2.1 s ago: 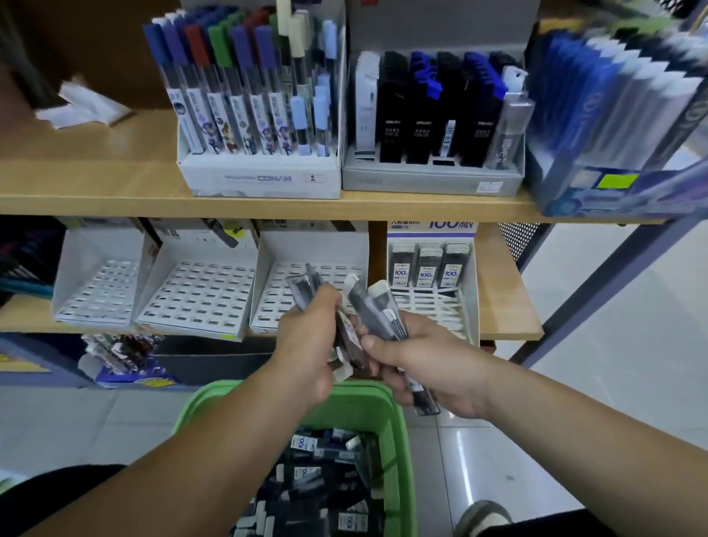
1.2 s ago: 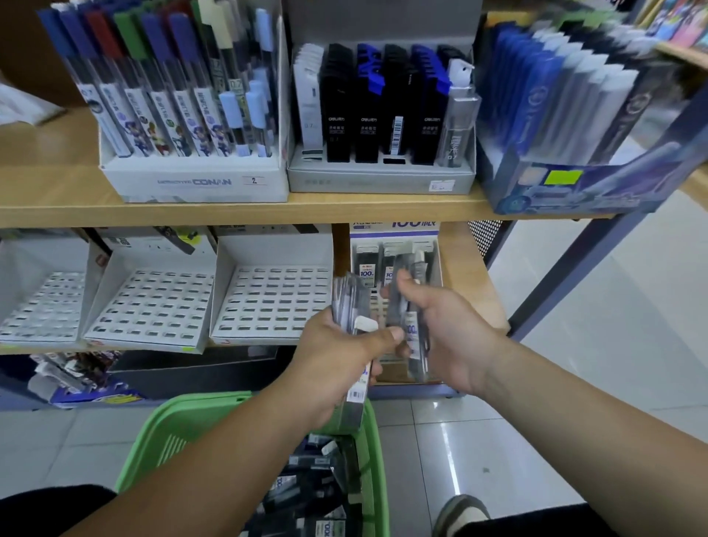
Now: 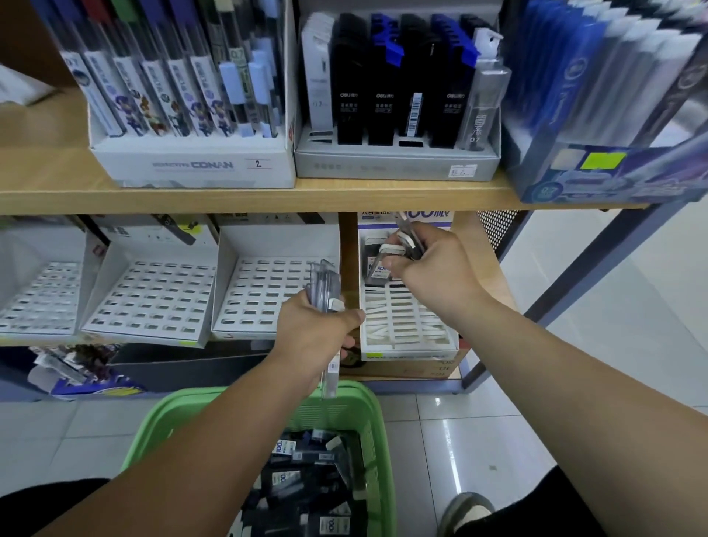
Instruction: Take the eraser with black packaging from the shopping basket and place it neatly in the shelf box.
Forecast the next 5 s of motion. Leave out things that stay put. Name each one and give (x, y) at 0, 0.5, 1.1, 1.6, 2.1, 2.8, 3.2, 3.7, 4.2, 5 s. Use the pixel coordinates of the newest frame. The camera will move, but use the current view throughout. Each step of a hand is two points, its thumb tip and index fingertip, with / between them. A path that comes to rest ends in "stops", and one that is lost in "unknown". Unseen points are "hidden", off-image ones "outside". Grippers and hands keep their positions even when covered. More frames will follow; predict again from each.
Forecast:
bunch of dark cases with white caps: (325, 297) (321, 292) (311, 284) (339, 280) (338, 289) (329, 288) (350, 296) (369, 293) (328, 286) (348, 278)
black case with white cap: (332, 352) (334, 346) (333, 333) (373, 320) (407, 265) stops
black case with white cap: hidden hidden hidden hidden hidden hidden (370, 285) (403, 295) (396, 297) (439, 259)
black case with white cap: (409, 238) (396, 234) (414, 228) (416, 274) (444, 235) (432, 232) (433, 257) (466, 257) (446, 279) (475, 237)
left hand: (362, 310)/(339, 302) (364, 302)/(335, 300) (357, 276)/(340, 294) (368, 253)/(367, 284) (359, 313)/(351, 312) (362, 287)/(348, 294) (387, 298)/(376, 289) (399, 269)/(391, 287) (376, 285)/(365, 289) (368, 295)/(361, 293)
right hand: (385, 259)/(386, 246) (379, 250)/(377, 234) (378, 237)/(395, 243) (375, 284)/(376, 275) (418, 255)/(423, 246) (412, 245)/(413, 240) (391, 257)/(399, 255) (434, 268)/(436, 267) (421, 321)/(427, 303) (460, 248)/(462, 231)

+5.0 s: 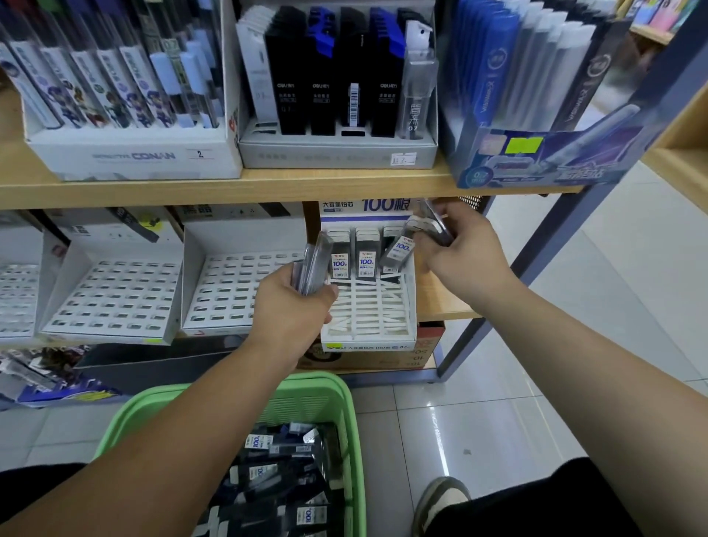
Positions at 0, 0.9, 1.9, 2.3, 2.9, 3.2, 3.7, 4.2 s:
bunch of dark cases with white caps: (312, 269) (309, 274) (316, 286) (288, 286) (287, 267) (285, 264) (297, 281) (300, 285)
black case with white cap: (400, 248) (391, 259) hidden hidden hidden hidden hidden hidden
black case with white cap: hidden hidden (336, 273) (335, 278) (354, 303) (349, 268) (342, 259) (342, 262)
black case with white cap: (434, 225) (402, 237) (384, 233) (394, 268) (352, 260) (382, 232) (366, 229) (363, 229)
left hand: (333, 285)/(325, 283) (327, 293)/(319, 289) (342, 269)/(342, 278) (320, 269)/(314, 276) (324, 278)/(313, 271) (307, 265)/(304, 272) (311, 294)/(313, 294) (317, 293)/(316, 296)
right hand: (420, 236)/(421, 220) (398, 249)/(392, 237) (361, 239)/(363, 243) (357, 252)/(356, 253) (337, 290)/(334, 274) (359, 254)/(361, 239) (349, 248)/(348, 235) (346, 250)/(351, 236)

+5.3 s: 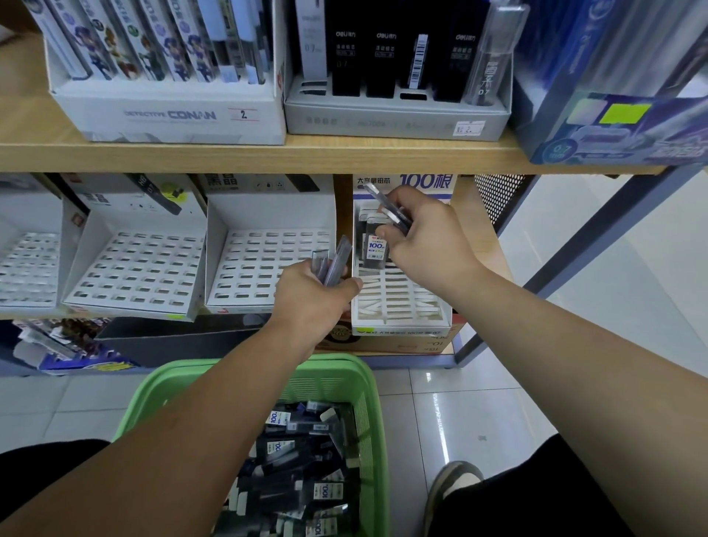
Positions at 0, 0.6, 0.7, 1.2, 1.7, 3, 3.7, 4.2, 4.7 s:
bunch of dark cases with white caps: (331, 266) (331, 264) (330, 264) (337, 253) (328, 259) (324, 267) hidden hidden hidden
black case with white cap: hidden hidden hidden hidden (389, 251) (370, 251) hidden hidden (370, 248)
black case with white cap: hidden hidden hidden hidden hidden hidden (348, 267) (406, 228) (408, 238)
black case with white cap: (389, 210) (381, 225) (379, 225) (399, 208) (450, 224) (392, 224) (411, 245) (474, 221) (436, 205)
left hand: (359, 278)/(344, 275) (351, 281)/(341, 284) (348, 283)/(340, 286) (346, 251)/(354, 268) (370, 266)/(367, 261) (352, 284)/(347, 273) (319, 217)/(357, 253) (366, 242)/(366, 256) (357, 280)/(360, 262)
right hand: (384, 228)/(383, 212) (376, 242)/(384, 234) (376, 242)/(383, 232) (368, 222)/(383, 223) (419, 231)/(420, 212) (377, 252)/(378, 241) (377, 253)/(383, 257) (440, 220)/(442, 219) (420, 224)/(423, 210)

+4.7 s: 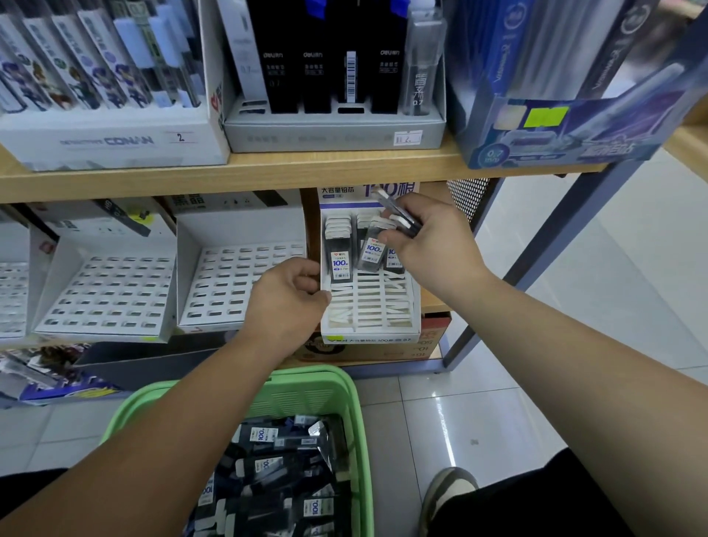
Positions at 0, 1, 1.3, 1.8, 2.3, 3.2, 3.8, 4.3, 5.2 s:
black case with white cap: hidden hidden hidden hidden hidden (348, 256) (339, 257) (367, 255) (370, 261)
black case with white cap: (398, 213) (381, 218) (383, 218) (375, 222) (375, 223) (436, 241) (410, 249) (404, 234) (405, 245)
left hand: (326, 291)/(327, 273) (324, 293)/(323, 273) (326, 293)/(324, 273) (325, 295)/(327, 276) (325, 295)/(323, 277) (351, 272)/(354, 273) (346, 255)/(339, 224) (366, 247)/(371, 226) (362, 254)/(370, 236)
right hand: (384, 232)/(386, 218) (370, 234)/(369, 223) (375, 233)/(374, 222) (366, 239)/(365, 226) (368, 239)/(373, 227) (429, 196)/(410, 227) (409, 229)/(414, 219) (410, 227)/(413, 219) (411, 236)/(411, 221)

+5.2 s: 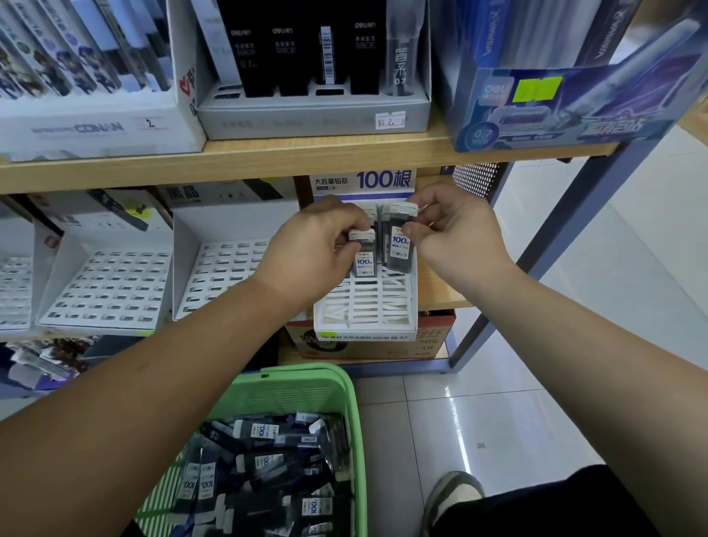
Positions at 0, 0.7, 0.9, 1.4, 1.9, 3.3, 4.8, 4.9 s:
handful of black labelled cases: hidden hidden hidden hidden hidden (298, 443) (296, 477) (295, 479)
left hand: (356, 247)/(364, 228) (321, 284)/(315, 272) (321, 285)/(313, 272) (321, 286)/(315, 278) (312, 299)/(302, 294) (266, 470)/(269, 413) (234, 502)/(233, 480) (235, 512)/(235, 498)
right hand: (407, 228)/(406, 213) (394, 232)/(392, 220) (393, 238)/(389, 226) (399, 241)/(400, 217) (368, 243)/(399, 252) (287, 451)/(297, 439) (287, 516)/(298, 479) (289, 519)/(300, 480)

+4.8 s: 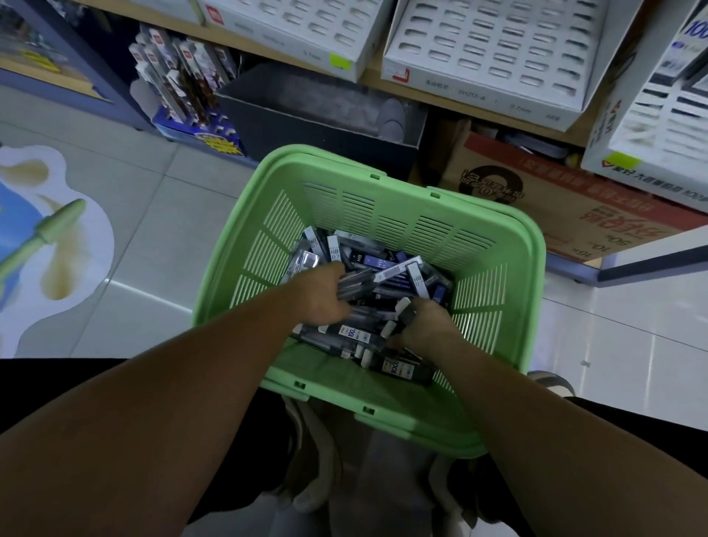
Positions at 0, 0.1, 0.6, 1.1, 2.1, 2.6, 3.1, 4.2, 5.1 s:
handful of dark cases with white caps: (352, 286) (349, 293) (360, 317) (350, 310) (322, 275) (322, 222) (467, 91) (703, 63) outside
handful of black labelled cases: (403, 313) (401, 315) (408, 312) (393, 324) (401, 304) (442, 248) (643, 117) outside outside
left hand: (345, 309)/(345, 290) (344, 318)/(344, 306) (351, 352)/(353, 312) (333, 338)/(333, 320) (332, 311)/(314, 301) (374, 221)/(356, 231) (679, 78)/(541, 72) outside outside/(705, 107)
right hand: (388, 342)/(402, 316) (389, 345)/(403, 318) (391, 313)/(402, 319) (383, 357)/(387, 328) (388, 302)/(397, 293) (399, 225)/(392, 229) (568, 37)/(529, 80) outside outside

